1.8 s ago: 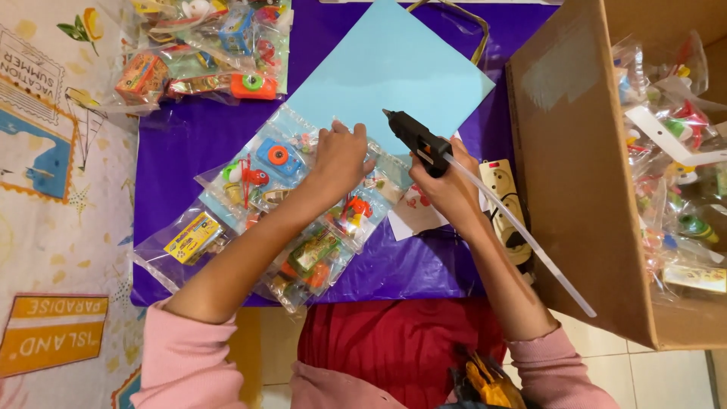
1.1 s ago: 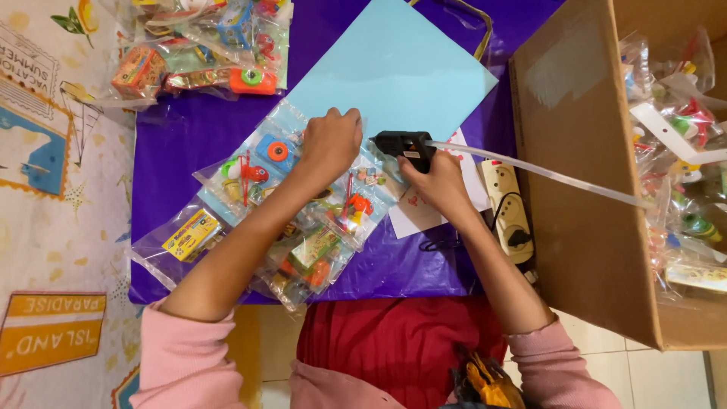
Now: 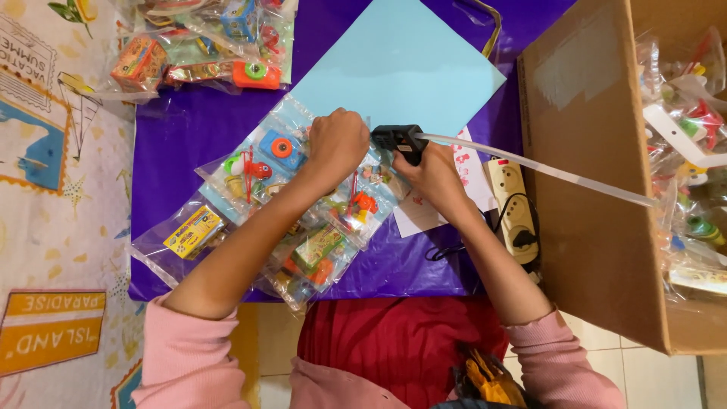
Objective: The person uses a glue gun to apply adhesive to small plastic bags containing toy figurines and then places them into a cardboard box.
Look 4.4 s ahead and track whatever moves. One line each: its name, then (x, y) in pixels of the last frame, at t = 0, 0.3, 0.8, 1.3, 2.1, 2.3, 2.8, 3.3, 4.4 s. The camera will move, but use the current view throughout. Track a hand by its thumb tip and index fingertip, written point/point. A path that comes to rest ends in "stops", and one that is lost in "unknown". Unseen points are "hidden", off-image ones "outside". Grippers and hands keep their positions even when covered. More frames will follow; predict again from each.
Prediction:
black hot glue gun: (401, 141) (401, 141) (403, 140) (434, 121) (354, 86) (352, 93) (370, 91) (424, 129) (409, 146)
left hand: (359, 128)/(354, 142) (360, 131)/(355, 144) (360, 132)/(356, 147) (374, 145)/(360, 137) (366, 147)/(347, 120) (365, 148)/(345, 116) (369, 146)/(362, 127) (384, 159)/(370, 133) (368, 128)/(363, 132)
right hand: (395, 157)/(408, 159) (396, 156)/(408, 157) (399, 155)/(412, 166) (420, 139)/(434, 153) (346, 101)/(357, 101) (345, 111)/(357, 103) (360, 108)/(374, 111) (410, 144)/(430, 155) (402, 163)/(416, 161)

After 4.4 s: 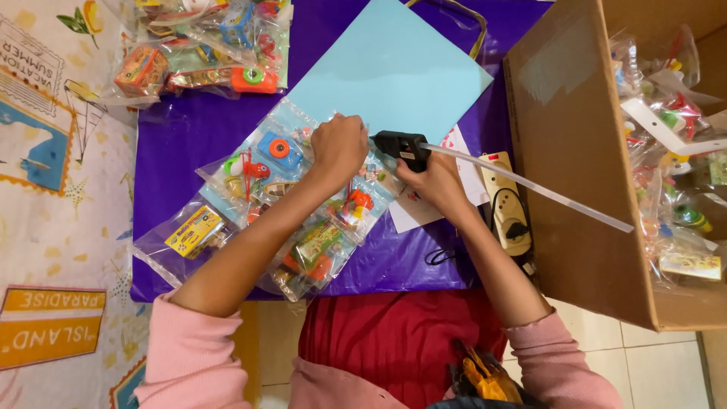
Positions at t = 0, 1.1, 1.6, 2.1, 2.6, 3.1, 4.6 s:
black hot glue gun: (402, 148) (400, 146) (402, 147) (405, 149) (402, 147) (411, 101) (354, 109)
left hand: (361, 131)/(357, 136) (365, 134)/(359, 137) (367, 133)/(360, 137) (368, 127)/(360, 136) (364, 136)/(360, 134) (367, 144)/(353, 131) (371, 162)/(348, 131)
right hand: (395, 164)/(409, 163) (395, 161)/(412, 169) (397, 163)/(415, 172) (393, 157)/(412, 166) (390, 164)/(414, 171) (394, 113)/(418, 125) (348, 125)/(366, 123)

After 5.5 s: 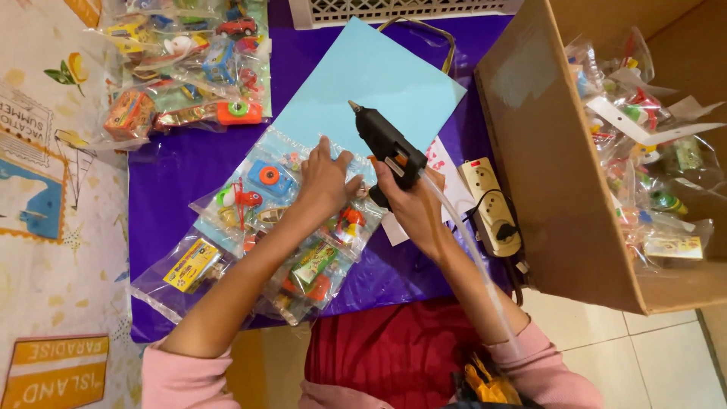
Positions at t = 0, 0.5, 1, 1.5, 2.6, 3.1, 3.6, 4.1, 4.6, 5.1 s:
black hot glue gun: (390, 145) (462, 161) (496, 163) (514, 169) (441, 155) (421, 155) stops
left hand: (357, 178)/(348, 160) (361, 179)/(353, 159) (359, 181)/(355, 164) (368, 182)/(355, 169) (371, 185)/(365, 167) (334, 153)/(334, 142) (270, 141)/(277, 131) (309, 141)/(316, 138) (330, 146)/(330, 138) (322, 140)/(317, 148)
right hand: (370, 162)/(378, 173) (458, 171)/(447, 174) (474, 179)/(453, 190) (487, 185)/(464, 199) (409, 174)/(407, 190) (398, 178)/(402, 183) (429, 195)/(414, 194) (436, 198)/(413, 170) (377, 188)/(364, 163) (375, 170)/(344, 150)

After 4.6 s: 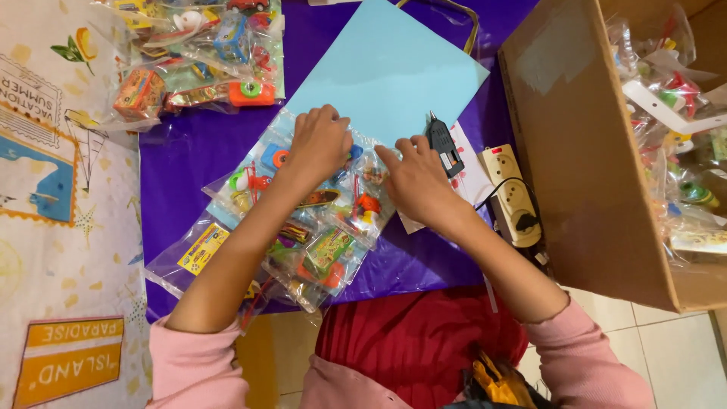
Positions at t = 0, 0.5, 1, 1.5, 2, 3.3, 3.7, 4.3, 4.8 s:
left hand: (345, 133)/(345, 125) (337, 127)/(331, 135) (333, 126)/(333, 131) (355, 233)/(355, 199) (423, 275)/(414, 241) (601, 297)/(645, 237) (658, 278)/(683, 249) (620, 295)/(668, 269) (619, 295)/(655, 269)
right hand: (394, 178)/(381, 152) (392, 159)/(359, 138) (391, 159)/(360, 140) (392, 155)/(365, 141) (375, 142)/(368, 136) (666, 261)/(688, 194) (645, 290)/(675, 240) (720, 258)/(713, 226) (673, 171)/(668, 166)

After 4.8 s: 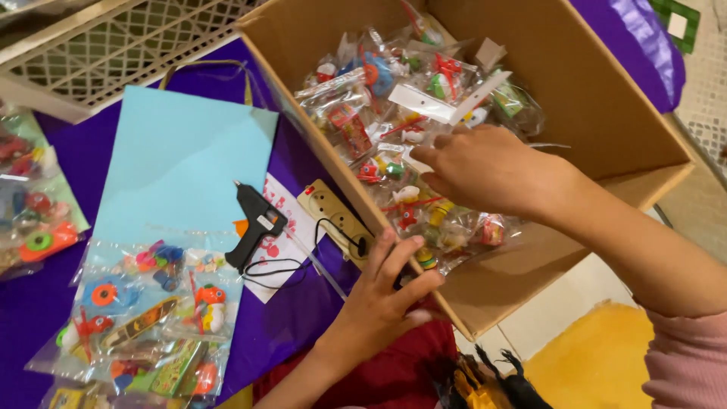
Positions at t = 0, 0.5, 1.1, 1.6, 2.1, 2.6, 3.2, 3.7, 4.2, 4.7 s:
clear bag with blue toy camera: (377, 74) (377, 74) (377, 74) (377, 74) (377, 74) (377, 74) (377, 74) (359, 85) (399, 156) (414, 162)
left hand: (434, 303)/(435, 280) (442, 307)/(443, 275) (452, 303)/(453, 266) (447, 301)/(443, 268) (430, 307)/(431, 280) (437, 302)/(431, 282) (439, 305)/(437, 283) (448, 304)/(448, 277) (449, 307)/(447, 280) (440, 308)/(440, 286)
right hand: (423, 175)/(428, 164) (386, 174)/(375, 162) (401, 206)/(377, 173) (403, 194)/(377, 181) (403, 144)/(396, 127) (392, 175)/(339, 141) (400, 90)/(391, 79) (378, 114)/(376, 101) (405, 68)/(406, 98) (482, 96)/(479, 87)

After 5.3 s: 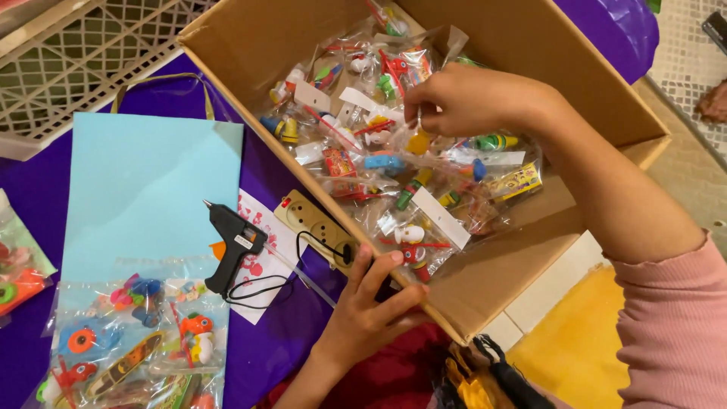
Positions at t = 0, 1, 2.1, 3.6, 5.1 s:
clear bag with green toy box: hidden (458, 81) (266, 271) (477, 148) (477, 148)
clear bag with yellow toy figure: (419, 141) (400, 167) stops
left hand: (431, 309)/(417, 295) (425, 309)/(420, 294) (281, 327)/(248, 286) (336, 346)/(334, 326) (419, 313)/(434, 321)
right hand: (429, 119)/(414, 128) (468, 120)/(501, 114) (235, 320)/(246, 328) (450, 279)/(431, 203) (508, 188)/(523, 203)

